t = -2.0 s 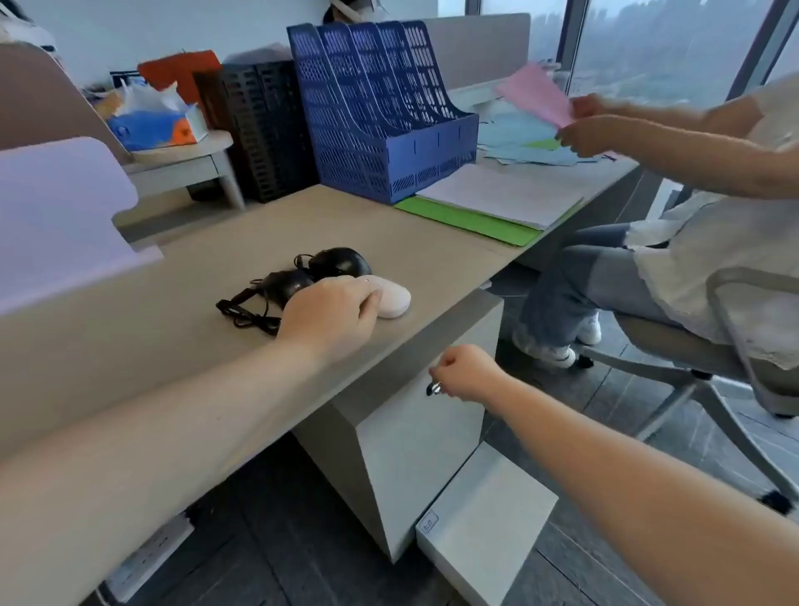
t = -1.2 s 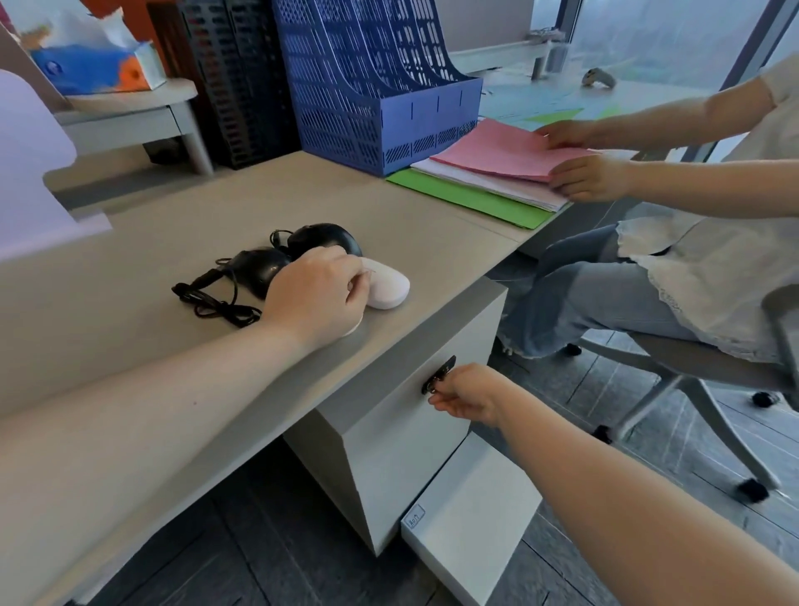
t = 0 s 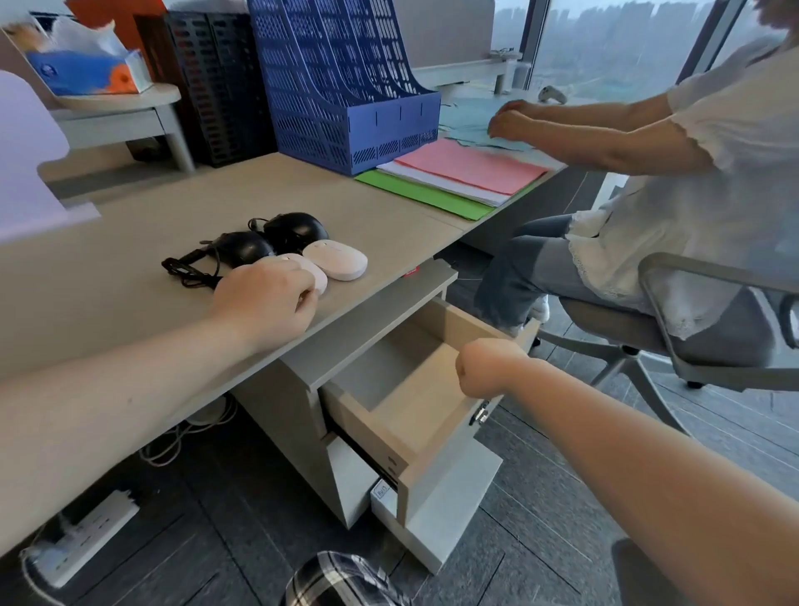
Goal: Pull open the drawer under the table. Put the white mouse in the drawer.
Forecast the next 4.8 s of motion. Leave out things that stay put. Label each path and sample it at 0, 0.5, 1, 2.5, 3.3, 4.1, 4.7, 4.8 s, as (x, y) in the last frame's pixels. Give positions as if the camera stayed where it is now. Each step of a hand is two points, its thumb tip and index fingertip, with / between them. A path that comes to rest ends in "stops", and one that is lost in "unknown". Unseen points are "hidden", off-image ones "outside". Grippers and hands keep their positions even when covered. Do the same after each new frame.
wooden drawer with grey front: (424, 394) (456, 427) stops
white wireless mouse: (301, 271) (301, 271) (301, 271) (299, 260) (419, 333) (396, 390) stops
white wireless mouse: (336, 260) (336, 260) (336, 260) (324, 252) (457, 316) (418, 365) stops
left hand: (308, 292)/(295, 304) (328, 295)/(305, 309) (310, 280)/(297, 297) (336, 289)/(303, 268) (454, 362)/(384, 312) (412, 402)/(381, 376) (426, 392)/(377, 353) (419, 374)/(385, 358)
right hand: (477, 375)/(483, 389) (520, 409)/(530, 435) (487, 365)/(490, 374) (317, 271)/(325, 238) (449, 335)/(458, 299) (415, 379)/(425, 363) (404, 349)/(418, 351) (410, 344)/(422, 346)

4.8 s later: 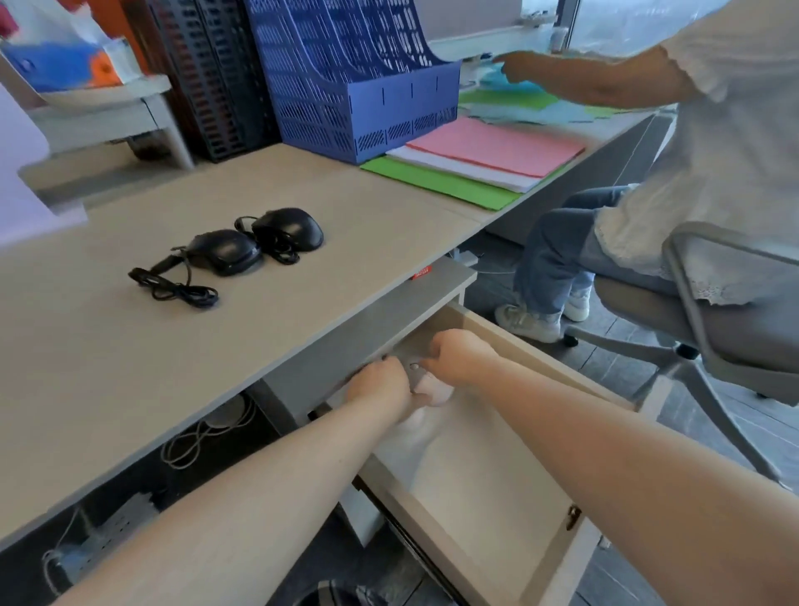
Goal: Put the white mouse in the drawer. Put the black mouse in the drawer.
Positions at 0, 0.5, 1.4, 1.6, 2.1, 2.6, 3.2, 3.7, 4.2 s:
black wired mouse: (223, 251) (223, 251) (235, 248) (237, 251) (291, 232) (468, 234) (493, 389) (464, 459) (464, 461)
black wired mouse: (287, 231) (287, 231) (280, 223) (293, 222) (347, 199) (528, 222) (517, 342) (488, 404) (482, 424)
left hand: (428, 396)/(390, 374) (277, 252)/(246, 241) (269, 263)/(224, 238) (267, 266)/(221, 233) (321, 257)/(282, 215) (505, 280)/(440, 196) (517, 431)/(471, 371) (485, 493)/(445, 426) (491, 501)/(437, 417)
right hand: (418, 359)/(434, 360) (347, 243)/(367, 234) (275, 235)/(294, 216) (288, 233)/(310, 208) (344, 218)/(363, 210) (520, 242)/(527, 221) (513, 358)/(518, 339) (484, 422)/(496, 386) (475, 446)/(481, 400)

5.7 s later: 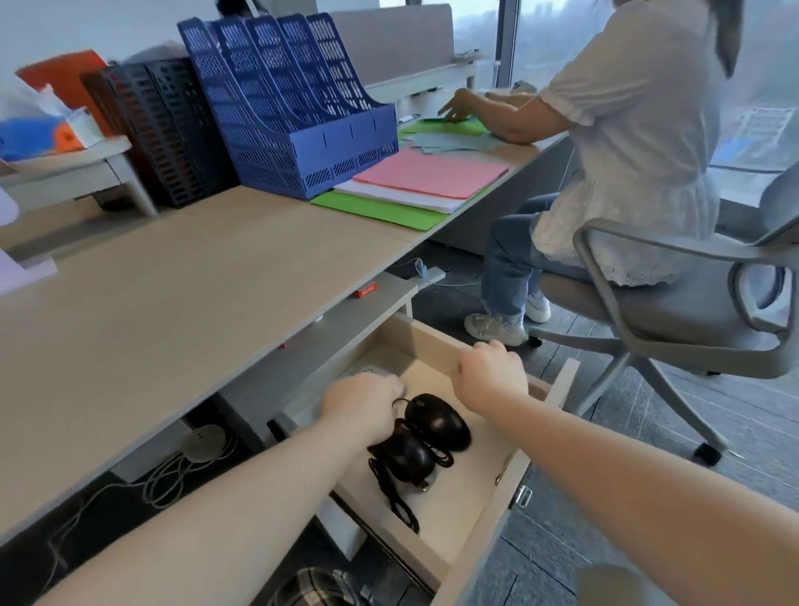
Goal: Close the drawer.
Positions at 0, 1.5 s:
wooden drawer with grey front: (431, 450) (346, 374)
left hand: (389, 402)/(388, 399) (267, 293)/(262, 298)
right hand: (464, 370)/(463, 365) (392, 330)/(381, 333)

